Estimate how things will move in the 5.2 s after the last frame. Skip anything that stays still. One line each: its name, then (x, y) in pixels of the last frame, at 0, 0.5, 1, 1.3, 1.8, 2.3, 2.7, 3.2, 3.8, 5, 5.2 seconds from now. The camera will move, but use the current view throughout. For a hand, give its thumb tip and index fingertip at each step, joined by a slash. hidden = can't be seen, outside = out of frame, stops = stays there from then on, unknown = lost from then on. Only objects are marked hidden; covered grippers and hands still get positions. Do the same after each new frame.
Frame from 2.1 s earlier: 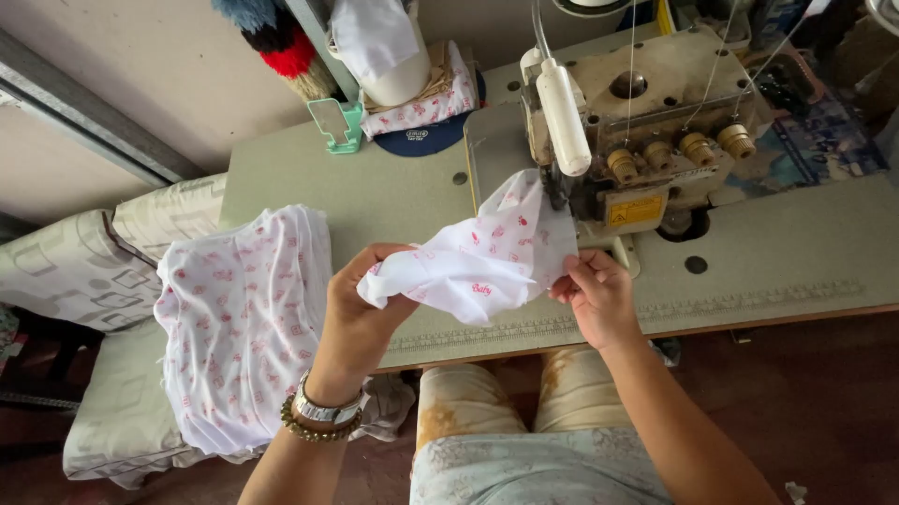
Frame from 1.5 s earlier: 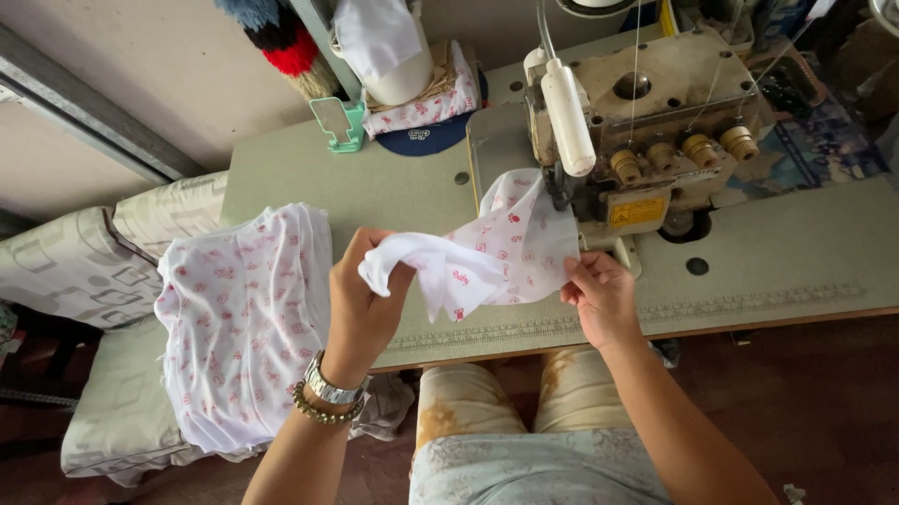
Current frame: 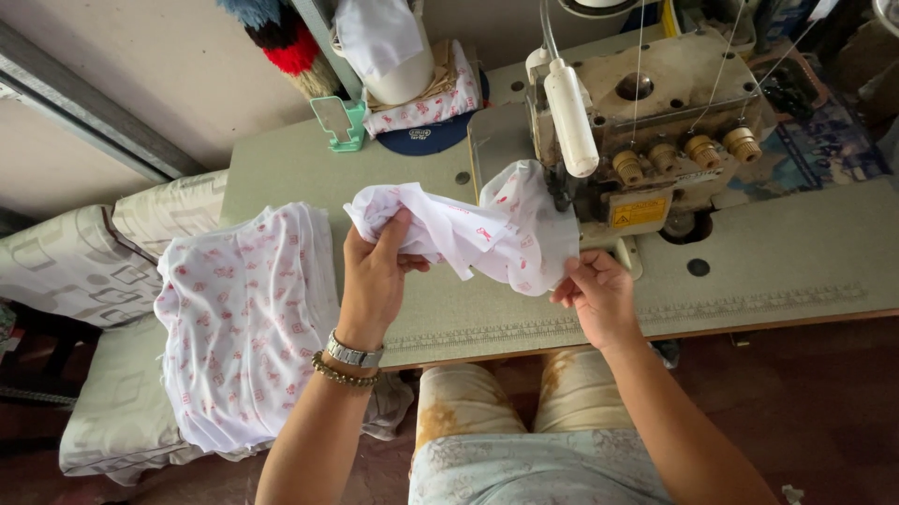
left hand: (402, 211)/(409, 210) (410, 215)/(414, 218) (417, 222)/(417, 225) (420, 225)/(420, 227) (421, 227)/(424, 231) (419, 232)/(425, 231) (421, 235)/(426, 230) (422, 237)/(427, 231) (422, 237)/(427, 234) (404, 259)/(392, 228) (416, 275)/(399, 273)
right hand: (570, 262)/(569, 265) (568, 264)/(568, 264) (566, 267)/(565, 263) (562, 269)/(565, 263) (564, 268)/(572, 270) (564, 268)/(566, 262) (567, 263)/(566, 258) (568, 259)/(568, 251) (568, 258)/(570, 246) (516, 260)/(515, 214) (519, 253)/(514, 208)

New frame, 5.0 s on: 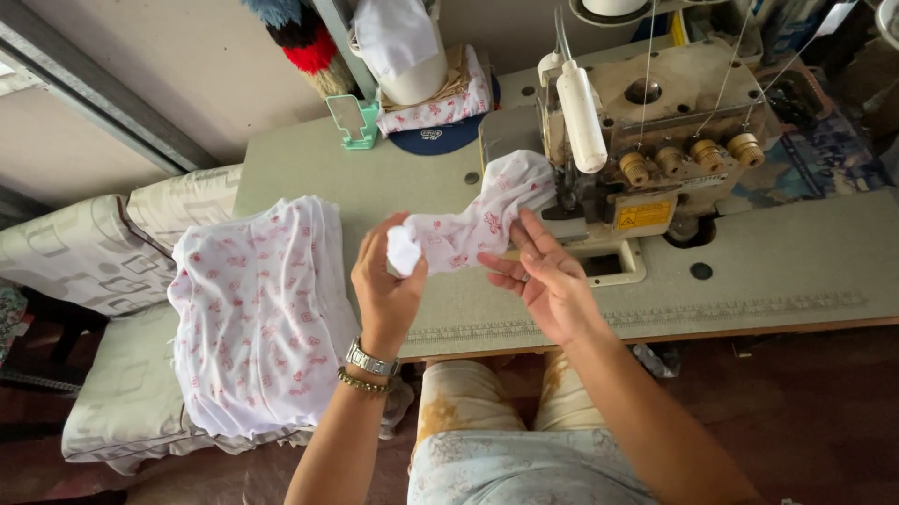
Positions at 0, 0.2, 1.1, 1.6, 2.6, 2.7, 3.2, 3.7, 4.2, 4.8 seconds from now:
white baby shorts with pink print: (475, 227) (478, 226) (555, 310) (607, 310) (585, 320) (571, 328) (548, 333) (524, 340) (500, 323) (501, 319)
left hand: (416, 251)/(406, 219) (427, 267)/(411, 264) (560, 375)/(559, 353) (593, 358)/(602, 331) (569, 282)/(557, 272) (558, 276)/(547, 267) (533, 273)/(538, 272) (449, 285)/(458, 295) (409, 304)/(411, 294) (395, 303)/(400, 295)
right hand: (526, 255)/(526, 212) (529, 248)/(525, 205) (568, 256)/(564, 252) (602, 223)/(598, 215) (605, 268)/(612, 255) (592, 275)/(595, 256) (574, 273)/(576, 270) (573, 355)/(604, 351) (603, 283)/(597, 259) (618, 259)/(602, 245)

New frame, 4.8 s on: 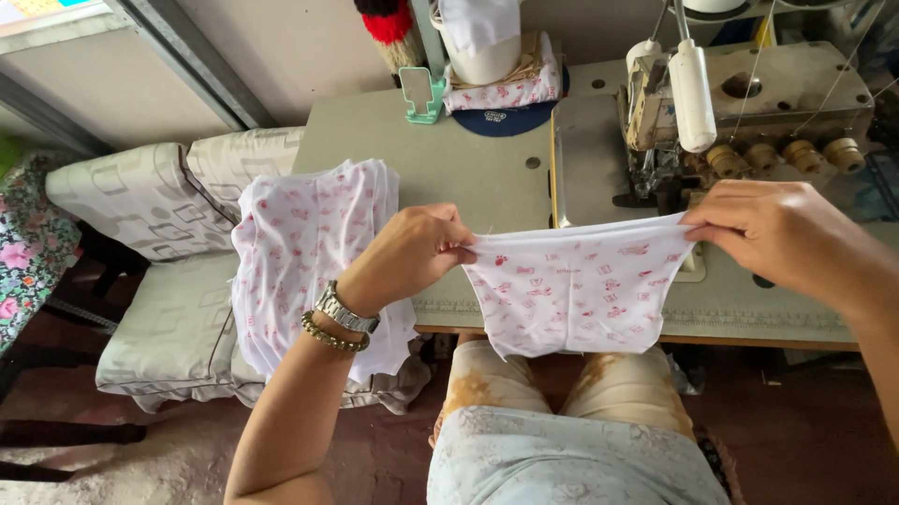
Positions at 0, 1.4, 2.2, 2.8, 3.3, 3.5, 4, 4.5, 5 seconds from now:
white baby shorts with pink print: (573, 288) (363, 381) (331, 268) hidden hidden hidden hidden hidden hidden
stack of pink-print white garments: (312, 255) (312, 255) (312, 255) (353, 249) (367, 230) (357, 224) (373, 232) (381, 245) (401, 212)
left hand: (472, 258)/(478, 251) (205, 387)/(156, 368) (270, 217)/(242, 236) (352, 190)/(320, 201) (407, 191)/(377, 131) (393, 275)/(376, 266) (374, 264)/(358, 258) (376, 261)/(328, 265) (371, 207)/(345, 187)
right hand: (699, 243)/(684, 228) (516, 261)/(522, 241) (385, 196)/(398, 162) (417, 241)/(423, 228) (475, 273)/(481, 264) (468, 227)/(479, 198) (452, 266)/(462, 238) (443, 220)/(433, 191) (474, 258)/(483, 242)

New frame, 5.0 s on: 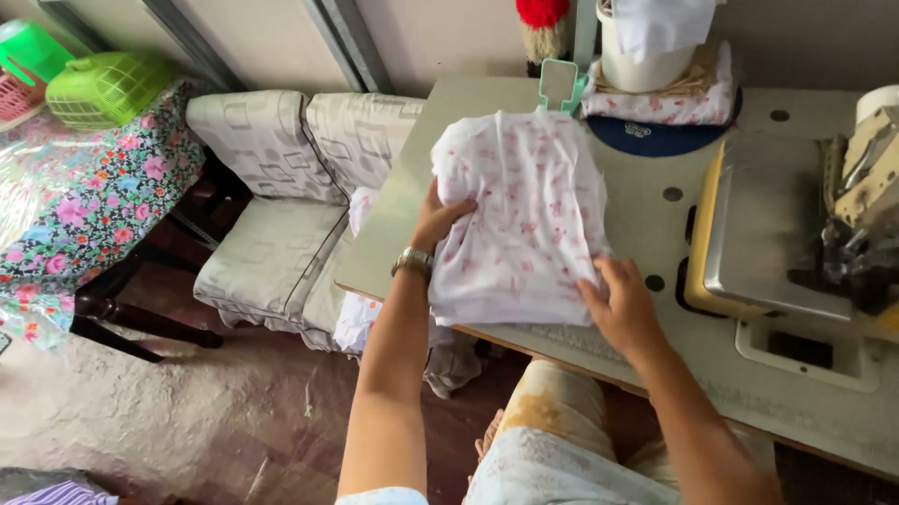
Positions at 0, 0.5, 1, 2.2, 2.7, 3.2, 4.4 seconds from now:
stack of pink-print white garments: (517, 220) (500, 256) (504, 263) (506, 263) (519, 263) (525, 270) (521, 322)
left hand: (480, 202)/(457, 174) (431, 254)/(427, 258) (438, 288)/(429, 288) (447, 315)/(454, 296) (471, 328)/(466, 333) (491, 270)/(469, 282) (476, 338)/(435, 295)
right hand: (578, 284)/(592, 268) (590, 275)/(579, 247) (585, 276)/(581, 269) (571, 294)/(552, 289) (642, 298)/(614, 295) (592, 248)/(616, 225) (606, 300)/(601, 249)

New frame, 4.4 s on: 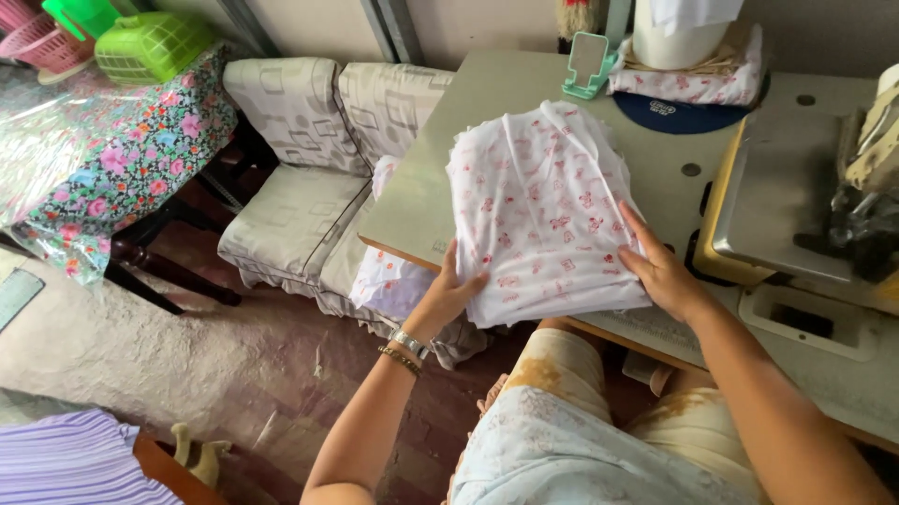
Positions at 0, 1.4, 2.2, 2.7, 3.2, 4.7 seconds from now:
stack of pink-print white garments: (545, 217) (536, 184) (534, 183) (503, 179) (471, 164) (464, 104)
left hand: (495, 274)/(458, 238) (493, 243)/(528, 237) (504, 286)/(522, 230) (461, 238)/(478, 220) (435, 232)/(456, 201) (341, 169)/(326, 132)
right hand: (620, 251)/(619, 203) (580, 236)/(579, 199) (580, 234)/(577, 194) (539, 229)/(537, 187) (510, 198)/(503, 163) (534, 281)/(524, 254)

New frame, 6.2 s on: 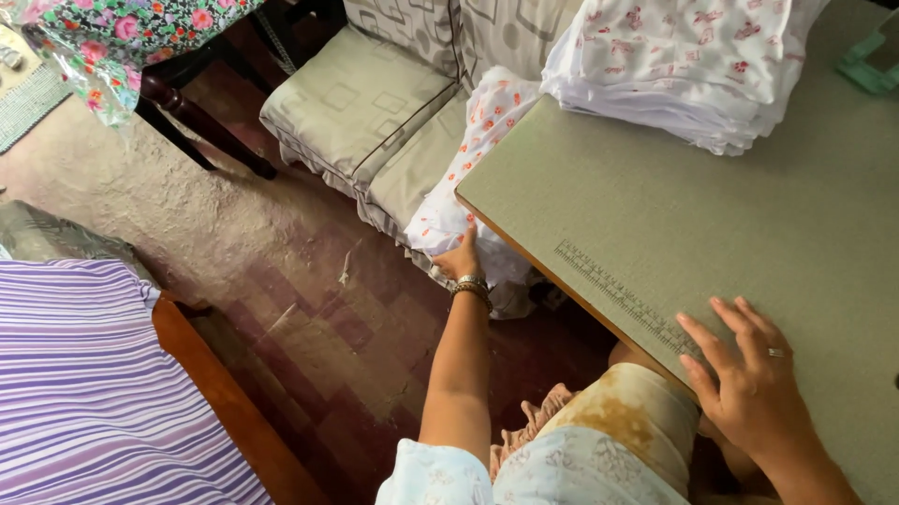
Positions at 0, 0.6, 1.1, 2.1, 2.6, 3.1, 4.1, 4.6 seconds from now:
bundle of orange-print white fabric pieces: (452, 182) (449, 188) (449, 186) (454, 176) (460, 131) (408, 106) (650, 218) (822, 247)
left hand: (475, 224)/(433, 260) (477, 226)/(452, 253) (463, 213)/(449, 244) (478, 213)/(475, 212) (458, 157)/(439, 160) (389, 81)/(373, 88) (642, 203)/(597, 153) (692, 354)/(662, 301)
right hand: (686, 360)/(684, 322) (687, 358)/(685, 322) (688, 359)/(686, 323) (683, 353)/(682, 316) (688, 360)/(688, 321) (688, 371)/(684, 333) (725, 280)/(673, 293) outside

